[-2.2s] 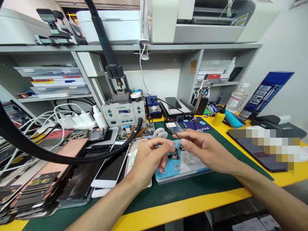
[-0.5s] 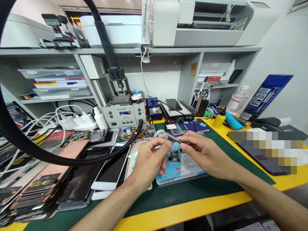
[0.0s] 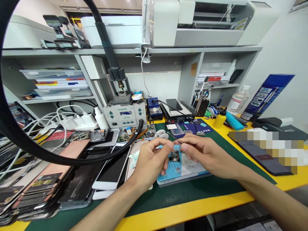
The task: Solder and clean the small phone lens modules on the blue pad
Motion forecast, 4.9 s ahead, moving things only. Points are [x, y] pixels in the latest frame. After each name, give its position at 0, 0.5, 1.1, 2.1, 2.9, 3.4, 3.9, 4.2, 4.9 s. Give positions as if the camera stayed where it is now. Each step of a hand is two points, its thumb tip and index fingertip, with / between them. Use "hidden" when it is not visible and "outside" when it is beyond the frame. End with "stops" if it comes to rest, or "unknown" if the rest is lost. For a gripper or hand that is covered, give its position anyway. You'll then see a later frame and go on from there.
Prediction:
metal tweezers: [178, 141] [180, 141] [180, 142] [183, 145] [180, 144] [180, 142] stops
left hand: [174, 143]/[173, 149] [175, 143]/[174, 149] [175, 144]/[173, 150] [174, 144]/[174, 150] [176, 145]/[174, 153] [176, 145]/[179, 152] [169, 148]/[171, 141] [167, 147]/[169, 138] [173, 151]/[177, 151]
right hand: [182, 146]/[173, 146] [182, 144]/[186, 157] [181, 144]/[182, 154] [184, 144]/[185, 156] [180, 151]/[175, 148] [182, 144]/[176, 146] [184, 145]/[178, 143] [185, 145]/[177, 143] [183, 144]/[175, 146]

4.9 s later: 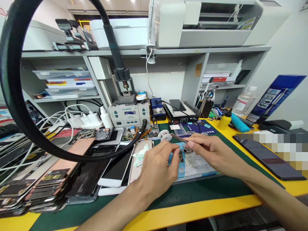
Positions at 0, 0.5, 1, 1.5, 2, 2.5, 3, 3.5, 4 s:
right hand: [187, 144]/[178, 146] [186, 145]/[178, 142] [185, 147]/[181, 147] [188, 145]/[183, 152] [187, 145]/[180, 147] [187, 146]/[179, 146] [187, 146]/[179, 148] stops

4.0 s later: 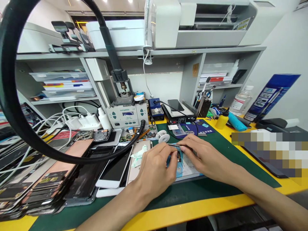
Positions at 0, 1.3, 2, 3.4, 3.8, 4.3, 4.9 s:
metal tweezers: [181, 146] [189, 141] [200, 129] hidden hidden hidden hidden
left hand: [175, 152]/[178, 154] [172, 152]/[175, 156] [171, 150]/[173, 154] [170, 150]/[173, 151] [170, 150]/[172, 152] [173, 153]/[175, 155] [171, 151]/[173, 153]
right hand: [184, 149]/[178, 149] [188, 138]/[185, 143] [198, 124]/[192, 125] unknown

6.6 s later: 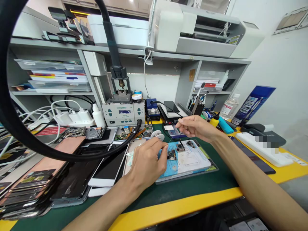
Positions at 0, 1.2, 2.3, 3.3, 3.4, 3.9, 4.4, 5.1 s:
black soldering iron: [155, 102] [155, 102] hidden [188, 113] [186, 115] [186, 120] [190, 120] [191, 131]
thin piece of solder wire: [176, 128] [166, 136] [150, 134] [156, 136] [157, 136] [158, 137] [160, 138] [167, 150]
left hand: [165, 146]/[168, 149] [164, 134]/[165, 142] [151, 134]/[150, 139] [155, 133]/[155, 140] [157, 136]/[158, 141] [161, 143]/[163, 146] [157, 137]/[157, 143] [165, 148]/[163, 155]
right hand: [178, 122]/[178, 129] [168, 133]/[173, 136] unknown

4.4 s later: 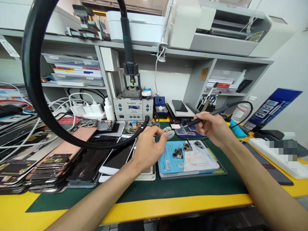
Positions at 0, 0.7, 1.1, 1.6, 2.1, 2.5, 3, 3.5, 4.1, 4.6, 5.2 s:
black soldering iron: [200, 119] [201, 131] [201, 131] [201, 132] stops
thin piece of solder wire: [168, 135] [175, 147] [178, 150] [178, 151] [178, 152] [177, 154] [178, 155] stops
left hand: [166, 134]/[165, 140] [173, 145]/[170, 152] [175, 149]/[173, 155] [176, 149]/[174, 156] [173, 152]/[173, 156] [173, 154]/[172, 157] stops
right hand: [196, 115]/[196, 119] [196, 130]/[199, 132] [194, 133]/[198, 136] [193, 134]/[197, 137] [192, 136]/[196, 139] [193, 136]/[196, 139] stops

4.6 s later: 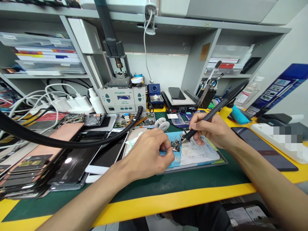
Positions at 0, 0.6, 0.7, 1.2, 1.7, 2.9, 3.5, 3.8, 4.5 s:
black soldering iron: [202, 123] [202, 123] [202, 123] [205, 125] [206, 128] [207, 125] stops

